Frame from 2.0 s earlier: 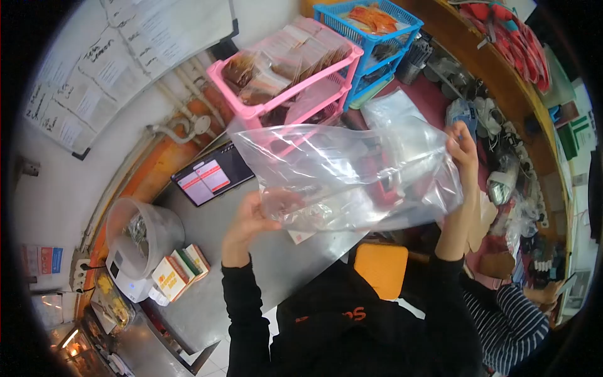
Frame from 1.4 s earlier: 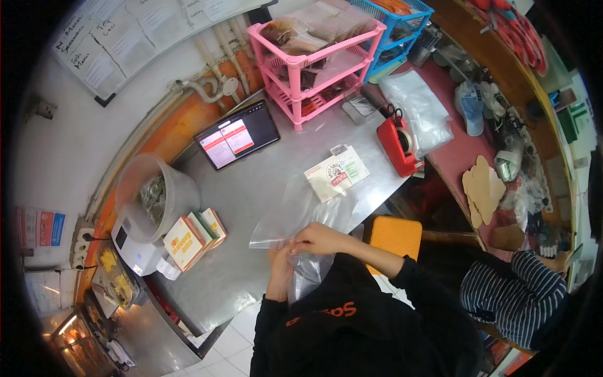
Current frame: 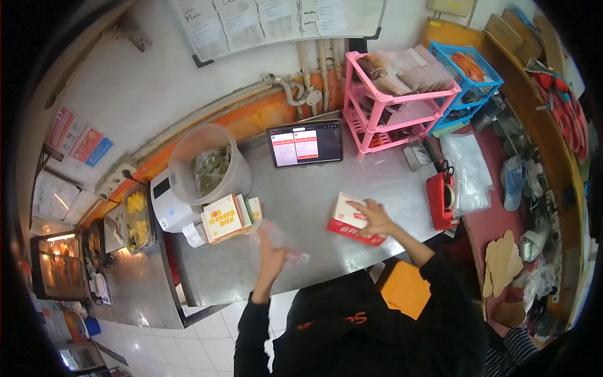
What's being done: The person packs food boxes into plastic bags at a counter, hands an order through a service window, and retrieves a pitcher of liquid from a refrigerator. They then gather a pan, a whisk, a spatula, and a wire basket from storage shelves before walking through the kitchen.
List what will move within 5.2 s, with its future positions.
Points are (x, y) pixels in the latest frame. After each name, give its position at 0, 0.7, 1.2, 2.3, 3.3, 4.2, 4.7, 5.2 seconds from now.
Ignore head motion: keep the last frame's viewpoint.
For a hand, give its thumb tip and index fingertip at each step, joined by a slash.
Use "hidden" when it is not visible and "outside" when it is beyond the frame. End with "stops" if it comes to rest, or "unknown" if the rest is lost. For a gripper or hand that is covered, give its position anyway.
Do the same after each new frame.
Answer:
red and white food box: (357, 219) (380, 212) (376, 210) (362, 216) stops
large clear plastic bag: (278, 245) (344, 208) (373, 220) (370, 211) (365, 211) stops
thin clear plastic bag: hidden hidden hidden hidden hidden hidden (545, 160) (486, 146)
left hand: (288, 243)/(273, 220) (317, 216)/(320, 212) (343, 213)/(348, 203) (350, 192)/(358, 173) unknown
right hand: (357, 234)/(349, 202) (393, 209)/(380, 200) (372, 215)/(400, 191) (435, 221)/(429, 215) unknown

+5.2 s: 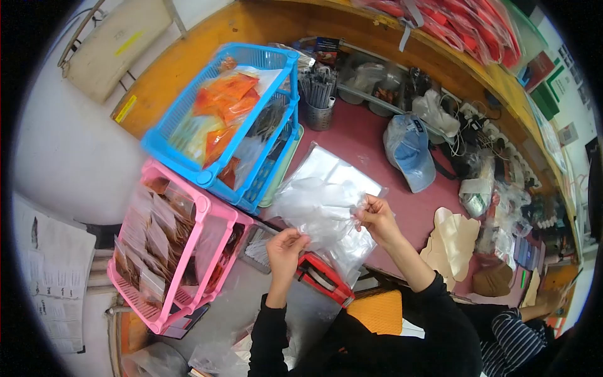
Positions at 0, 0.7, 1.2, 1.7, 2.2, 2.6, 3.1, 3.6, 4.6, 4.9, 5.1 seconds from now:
red and white food box: (247, 346) (247, 346) (247, 346) (247, 346) (247, 346) (247, 346) (247, 346) (254, 367) (255, 361) (255, 355) (260, 347)
large clear plastic bag: (240, 347) (240, 347) (240, 347) (240, 347) (240, 347) (240, 347) (240, 347) (254, 369) (264, 353) (255, 352) (262, 344)
thin clear plastic bag: (322, 213) (275, 246) (278, 255) (241, 375) outside (243, 376) (236, 376) outside outside (238, 361) (241, 367)
left hand: (306, 239)/(302, 231) (281, 257)/(280, 254) (284, 271)/(281, 266) (244, 370)/(228, 366) outside outside outside outside outside (273, 370)/(247, 348) (273, 360)/(248, 341)
right hand: (356, 212)/(365, 210) (427, 122)/(432, 122) (411, 118)/(409, 120) (280, 339)/(279, 338) outside (234, 364)/(228, 361) (234, 365)/(228, 360) outside (249, 376)/(238, 348) (249, 356)/(236, 347) (244, 366)/(235, 360)

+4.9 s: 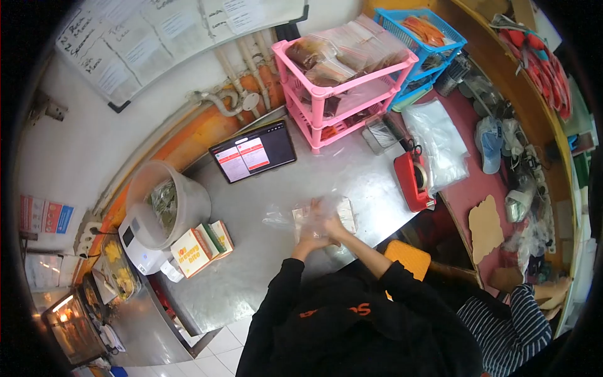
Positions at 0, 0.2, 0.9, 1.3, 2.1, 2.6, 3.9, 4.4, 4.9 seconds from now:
red and white food box: (324, 221) (329, 218) (328, 214) (340, 207) (321, 217) (325, 211) stops
thin clear plastic bag: (301, 219) (301, 226) (325, 236) (312, 188) (323, 194) (311, 194) (329, 204) (307, 200) (307, 201)
left hand: (340, 240)/(331, 202) (340, 233)/(328, 201) (335, 222)/(331, 206) (326, 195)/(320, 179) (320, 210)/(318, 202) (324, 205)/(318, 208) (323, 215)/(319, 212) (318, 208)/(314, 205) (319, 207)/(315, 205)
right hand: (314, 220)/(308, 204) (309, 224)/(306, 212) (332, 221)/(329, 209) (343, 206)/(328, 207) (383, 129)/(383, 128) (380, 127)/(384, 128) (329, 218)/(330, 214) (327, 205)/(325, 204) (325, 208)/(325, 208)

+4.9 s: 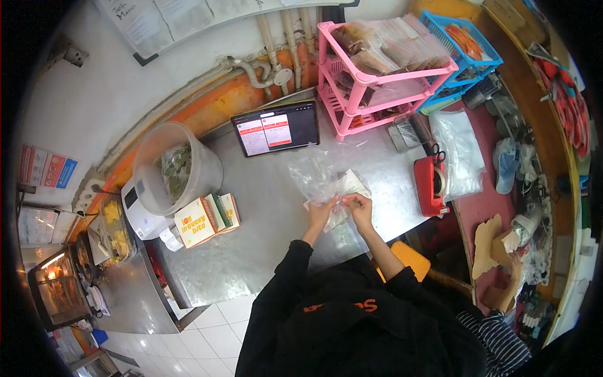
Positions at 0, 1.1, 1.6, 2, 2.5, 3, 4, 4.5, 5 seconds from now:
red and white food box: (339, 200) (339, 200) (339, 200) (339, 200) (348, 198) (335, 196) (377, 339) (405, 372) (463, 359)
thin clear plastic bag: (326, 187) (334, 188) (330, 199) (330, 199) (331, 199) (320, 194) (372, 331) (407, 367) (466, 355)
left hand: (337, 195)/(333, 192) (334, 198)/(332, 195) (289, 169)/(275, 142) (291, 168)/(274, 144) (368, 208)/(371, 185) (346, 224)/(353, 196) (372, 376)/(387, 375) outside outside
right hand: (344, 197)/(343, 197) (349, 206)/(348, 207) (445, 198)/(447, 195) (447, 202)/(442, 201) (435, 224)/(431, 225) (451, 213)/(461, 210) outside outside outside

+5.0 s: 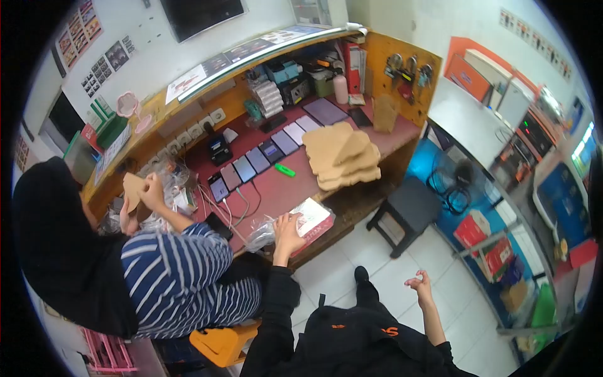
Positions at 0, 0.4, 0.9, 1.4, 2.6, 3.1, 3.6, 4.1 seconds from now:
red and white food box: (305, 224) (289, 189) stops
thin clear plastic bag: (291, 228) (278, 193) stops
left hand: (302, 233)/(300, 214) (312, 153)/(300, 134) (418, 155)/(448, 110) (349, 78)/(391, 61) (378, 76)/(376, 84) (379, 84)/(374, 86) (295, 190)/(284, 169) (297, 189)/(284, 170)
right hand: (410, 280)/(417, 272) (394, 192)/(396, 182) (333, 189)/(326, 179) (320, 186)/(317, 177) (308, 103)/(308, 97) (290, 86)/(289, 82) (325, 137)/(326, 131) (335, 143)/(336, 136)

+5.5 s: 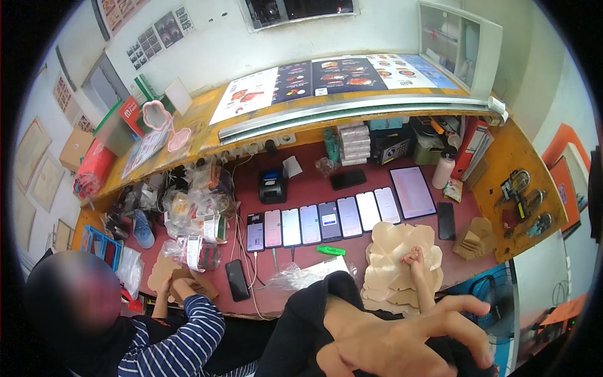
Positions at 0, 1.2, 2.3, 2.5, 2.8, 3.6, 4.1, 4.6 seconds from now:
brown cardboard box blank: (402, 253) (402, 253) (402, 253) (402, 253) (406, 252) (417, 261) (417, 263) (393, 263)
left hand: outside/(472, 355) (353, 284)/(344, 252) (336, 286)/(329, 265) (358, 288)/(358, 269) (421, 288)/(421, 272) (471, 288)/(474, 276) (447, 289)/(448, 273) (333, 290)/(321, 273)

